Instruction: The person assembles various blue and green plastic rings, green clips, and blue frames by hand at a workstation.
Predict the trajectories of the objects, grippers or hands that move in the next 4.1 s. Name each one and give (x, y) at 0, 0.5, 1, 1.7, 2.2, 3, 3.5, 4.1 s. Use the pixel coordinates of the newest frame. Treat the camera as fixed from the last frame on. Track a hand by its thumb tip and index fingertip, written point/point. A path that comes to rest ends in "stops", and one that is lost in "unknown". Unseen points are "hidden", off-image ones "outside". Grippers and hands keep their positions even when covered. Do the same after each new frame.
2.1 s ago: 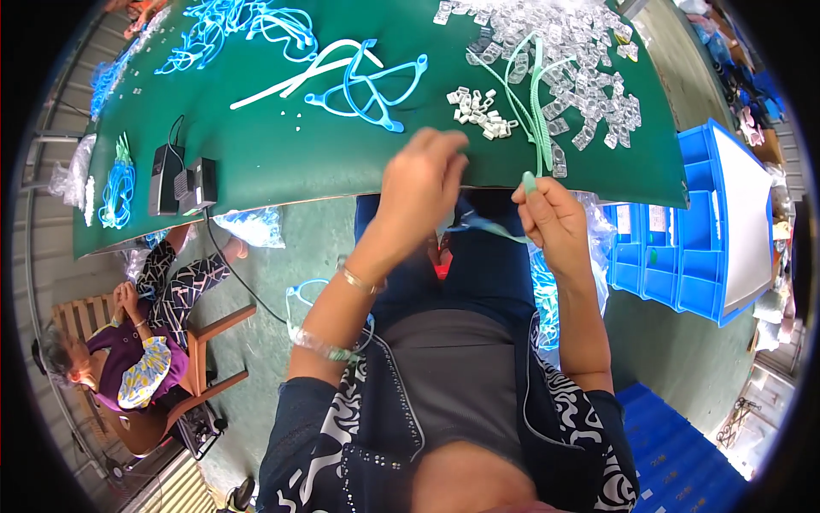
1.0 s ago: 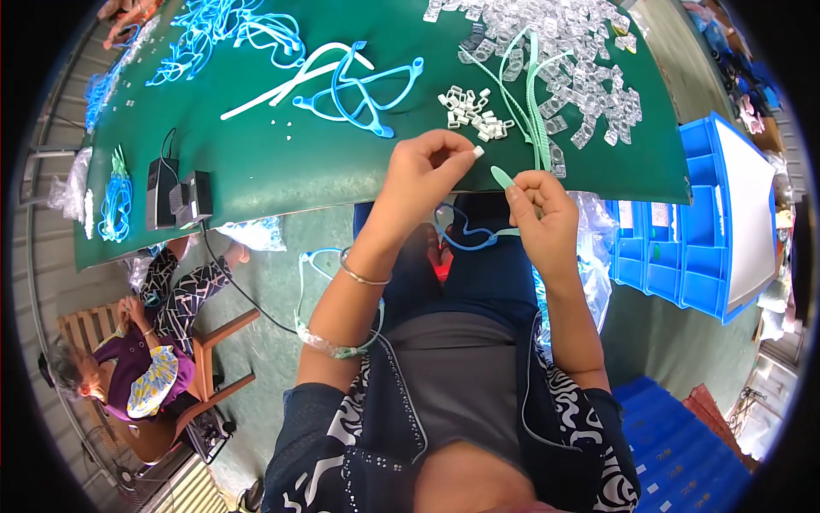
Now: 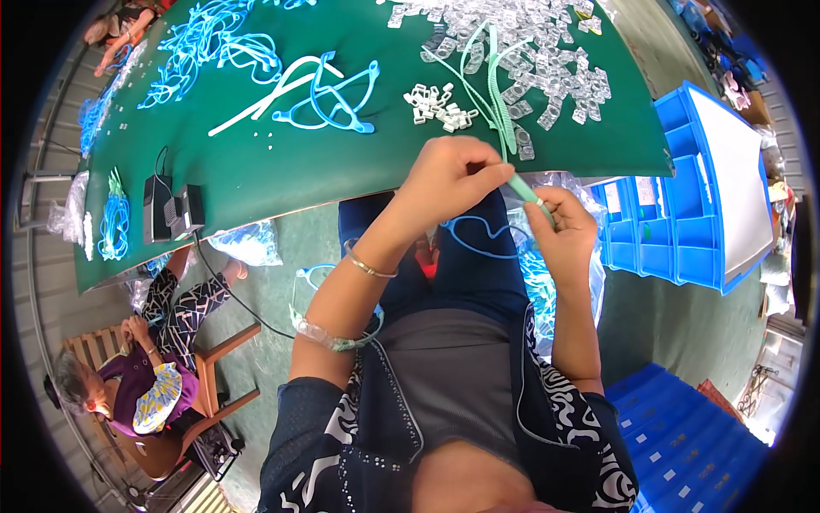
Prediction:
blue goggle frame: (482, 236) (501, 224) (490, 240) (448, 259) (434, 269) (433, 281) hidden hidden
mint green strap: (528, 194) (560, 192) (522, 205) (451, 232) (445, 238) (440, 240) (426, 258) (426, 256)
clear plastic buckle: hidden hidden (482, 185) (427, 219) (432, 232) (417, 248) (407, 280) (403, 276)
left hand: (506, 174)/(500, 178) (515, 141)/(523, 137) (495, 194)/(492, 179) (410, 206)/(431, 223) (412, 220)/(430, 234) (420, 247)/(421, 239) (403, 254)/(409, 258) (403, 255)/(403, 262)
right hand: (523, 209)/(530, 199) (557, 203)/(560, 196) (523, 219)/(523, 204) (452, 245)/(448, 230) (450, 241)/(441, 230) (462, 227)/(448, 234) (422, 272)/(422, 251) (421, 267)/(418, 248)

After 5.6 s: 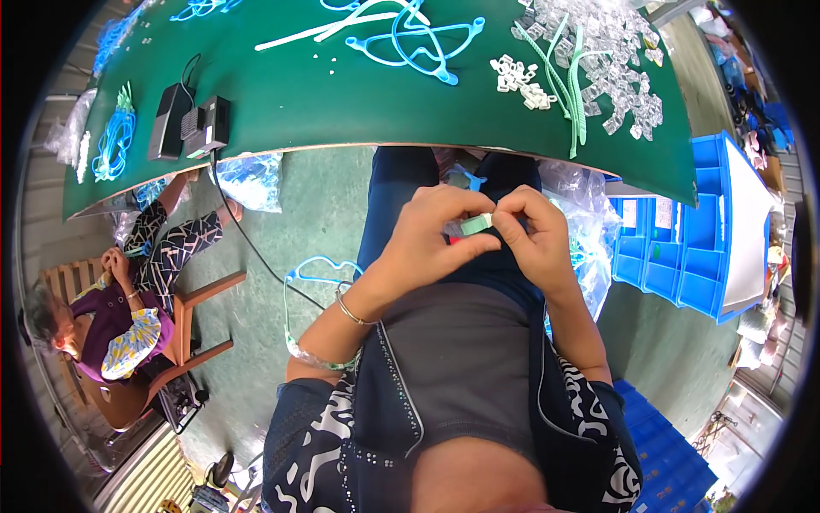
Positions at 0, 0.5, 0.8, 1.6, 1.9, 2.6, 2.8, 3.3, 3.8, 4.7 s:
blue goggle frame: (469, 178) (470, 208) (470, 226) (463, 226) (435, 233) (380, 249) (404, 225) (432, 218) (437, 182) (469, 188)
mint green strap: (475, 224) (481, 223) (490, 208) (477, 206) (429, 222) hidden hidden hidden hidden (412, 192)
mint green strap: (372, 3) (372, 3) (372, 3) (372, 3) (372, 3) (372, 3) (372, 3) outside outside (482, 209)
clear plastic buckle: (454, 230) (449, 227) (453, 206) (436, 200) (392, 207) (377, 189) (374, 186) (396, 191) (392, 155) (439, 201)
small white loop clip: (488, 221) (487, 223) (485, 209) (477, 206) hidden hidden hidden hidden hidden hidden
left hand: (491, 231)/(485, 212) (479, 234)/(476, 214) (471, 209)/(471, 201) (442, 198)/(448, 202) (372, 175)/(387, 169) (368, 174)/(388, 172) (381, 188)/(408, 181) (413, 194)/(432, 181) (415, 155)/(428, 143) (471, 200)/(470, 192)
right hand: (494, 218)/(500, 214) (505, 212)/(502, 218) (510, 202)/(504, 209) (501, 204)/(499, 208) (446, 225)/(448, 192) (377, 241)/(351, 218) (412, 2)/(409, 1) (441, 6)/(446, 2) outside (486, 214)/(484, 203)

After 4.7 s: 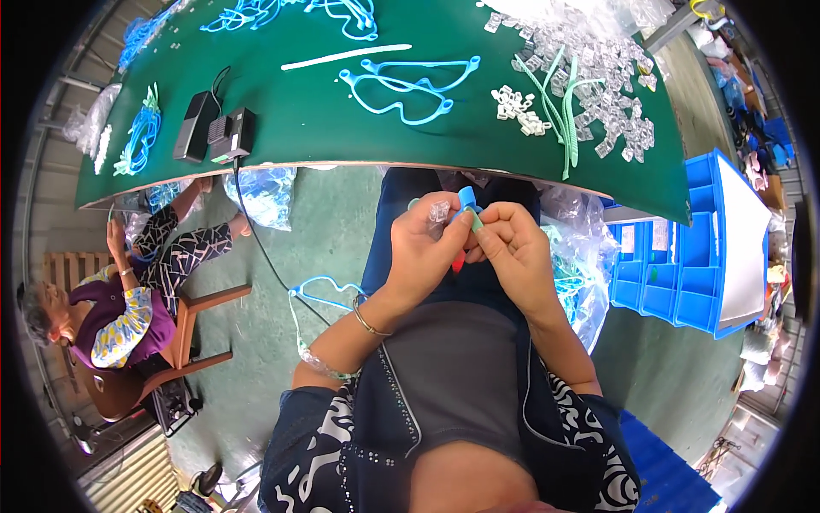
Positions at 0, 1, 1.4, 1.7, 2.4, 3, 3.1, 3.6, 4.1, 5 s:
blue goggle frame: (465, 203) (448, 222) (478, 250) (502, 278) (508, 281) (509, 232) (506, 258) (540, 226) (548, 244) (518, 256)
mint green strap: (414, 205) (416, 217) (462, 222) hidden hidden (488, 212) (487, 214) hidden hidden hidden
mint green strap: (478, 224) (489, 265) (477, 286) (529, 238) (544, 219) (590, 216) (596, 211) (562, 205) (553, 220) (544, 238)
clear plastic buckle: (438, 214) (468, 248) (463, 268) (483, 261) (504, 255) (514, 139) (517, 134) (518, 179) (528, 224) (490, 201)
small white loop clip: hidden hidden hidden hidden hidden hidden hidden (542, 182) (550, 217) (540, 237)
left hand: (467, 213)/(466, 207) (480, 248)/(487, 230) (475, 281)/(482, 273) (505, 275)/(508, 273) (523, 269)/(515, 270) (524, 145)/(514, 133) (524, 139)/(513, 127) (538, 188)/(542, 171) (541, 227)/(553, 206) (521, 210)/(515, 218)
right hand: (480, 227)/(479, 217) (511, 232)/(501, 226) (501, 272)/(493, 269) (549, 225)/(547, 222) (539, 226)/(536, 234) (587, 207)/(579, 206) (591, 207)/(579, 206) (566, 206)/(562, 210) (554, 221)/(552, 225) (532, 240)/(541, 229)

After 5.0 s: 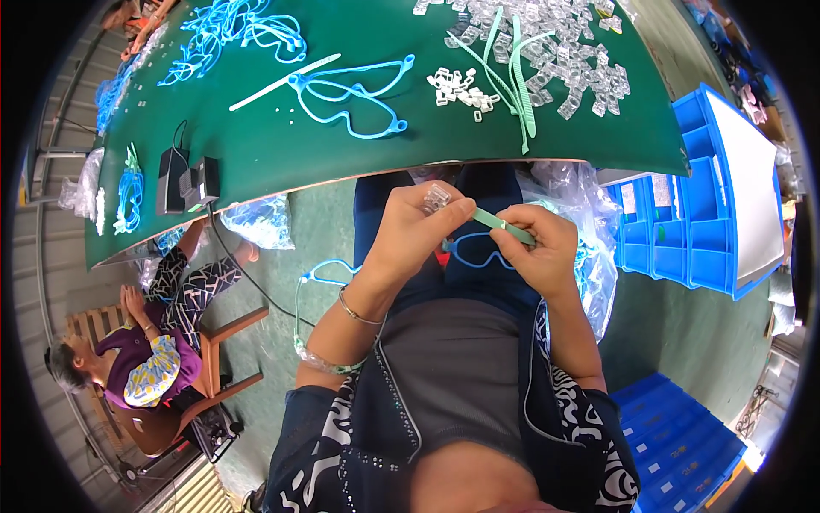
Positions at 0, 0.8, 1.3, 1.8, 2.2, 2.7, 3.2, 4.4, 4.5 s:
blue goggle frame: (479, 251) (480, 252) (465, 270) (468, 266) (470, 238) (443, 273) (449, 274) (448, 222) (451, 226)
mint green strap: hidden (444, 256) (442, 270) (443, 277) hidden hidden hidden hidden hidden
mint green strap: (505, 227) (497, 220) (482, 227) (474, 235) (475, 231) (475, 240) (471, 252) (454, 249) (454, 249)
clear plastic buckle: (436, 200) (463, 217) (464, 224) (461, 236) (458, 232) (441, 254) (424, 276) (427, 258) (427, 258)
small white loop clip: (504, 226) hidden hidden hidden hidden hidden hidden (454, 249) (454, 249)
left hand: (470, 203)/(468, 212) (453, 209)/(466, 219) (449, 213)/(466, 227) (445, 225)/(462, 232) (460, 235)/(457, 229) (454, 238)/(457, 237) (440, 244)/(440, 253) (456, 261)/(451, 241) (455, 261)/(451, 242)
right hand: (496, 230)/(503, 216) (496, 232)/(500, 214) (483, 234)/(479, 219) (476, 242)/(471, 227) (479, 235)/(482, 230) (462, 251)/(467, 230) (463, 261)/(460, 245) (466, 242)/(471, 243) (468, 241)/(472, 243)

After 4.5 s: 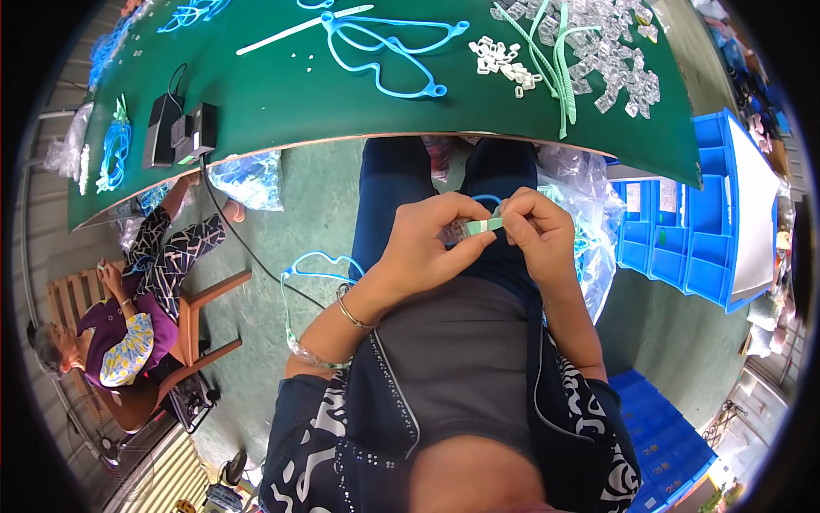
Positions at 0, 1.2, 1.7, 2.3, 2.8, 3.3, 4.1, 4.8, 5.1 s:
blue goggle frame: (484, 201) (468, 194) (449, 236) (386, 224) (284, 294) (327, 276) (301, 264) (315, 264) (323, 263)
blue goggle frame: (381, 62) (381, 62) (381, 62) (381, 62) (428, 57) (463, 194) (440, 159) (418, 182) (416, 190)
mint green strap: hidden hidden hidden (344, 228) (268, 304) (298, 299) (296, 285) (308, 293) (313, 293)
mint green strap: (484, 226) (480, 215) (478, 219) (353, 212) (338, 295) (369, 319) (372, 310) (377, 322) (379, 327)
mint green strap: (537, 53) (537, 53) (537, 53) (537, 53) (537, 53) (537, 53) (490, 186) (483, 217) (495, 222)
clear plastic buckle: (455, 232) (447, 223) (445, 225) (343, 294) (302, 295) (323, 319) (329, 320) (339, 329) (343, 326)
left hand: (486, 239)/(484, 218) (451, 222)/(458, 225) (446, 221)/(455, 223) (321, 285)/(354, 278) (358, 104)/(369, 78) (440, 166)/(460, 167) (421, 160)/(435, 145) (454, 201)/(461, 171) (466, 212)/(475, 182)
right hand: (500, 219)/(503, 221) (489, 210)/(496, 198) (474, 229)/(474, 207) (449, 121)/(439, 84) (497, 116)/(486, 101) (561, 76)/(566, 66) (495, 181)/(475, 177) (476, 190)/(466, 188) (487, 195)/(477, 194)

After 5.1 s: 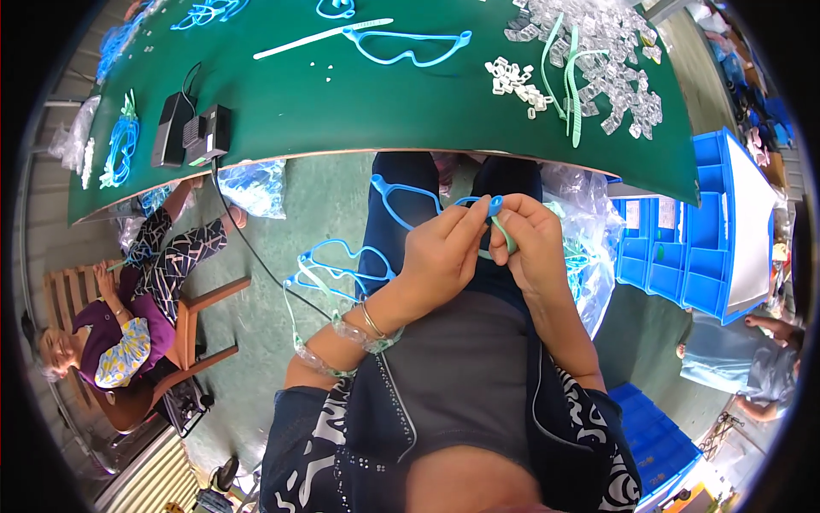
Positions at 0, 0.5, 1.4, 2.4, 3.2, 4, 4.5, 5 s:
blue goggle frame: (338, 273) (335, 284) (346, 284) (415, 239) (448, 233) (473, 187) (498, 190) (447, 240)
blue goggle frame: (433, 205) (469, 236) (502, 278) (504, 237) (532, 233) (554, 210) (566, 209) (559, 239)
mint green strap: (328, 303) (317, 307) (331, 299) (375, 220) (396, 244) (432, 171) (438, 167) (395, 262)
mint green strap: (392, 337) (383, 334) (406, 326) (450, 249) (453, 287) (506, 208) (507, 205) (460, 303)
mint green strap: (506, 239) (487, 265) (590, 247) (585, 214) (583, 213) (607, 195) (617, 201) (585, 210)
clear plastic buckle: (356, 336) (343, 336) (358, 332) (413, 230) (411, 272) (464, 190) (465, 184) (414, 297)
clear plastic buckle: hidden hidden hidden hidden hidden hidden (596, 67) (573, 189)
left hand: (479, 228)/(490, 200) (481, 262)/(489, 255) (512, 262)/(512, 263) (525, 120)/(516, 113) (565, 191)/(566, 192) (579, 117)/(575, 110) (602, 82)/(599, 69) (566, 170)/(572, 197)
right hand: (500, 213)/(490, 211) (513, 240)/(502, 246) (632, 200)/(614, 209) (583, 205)/(579, 207) (567, 205)/(575, 197) (601, 201)/(605, 193) (610, 210)/(616, 199) (579, 222)/(586, 205)

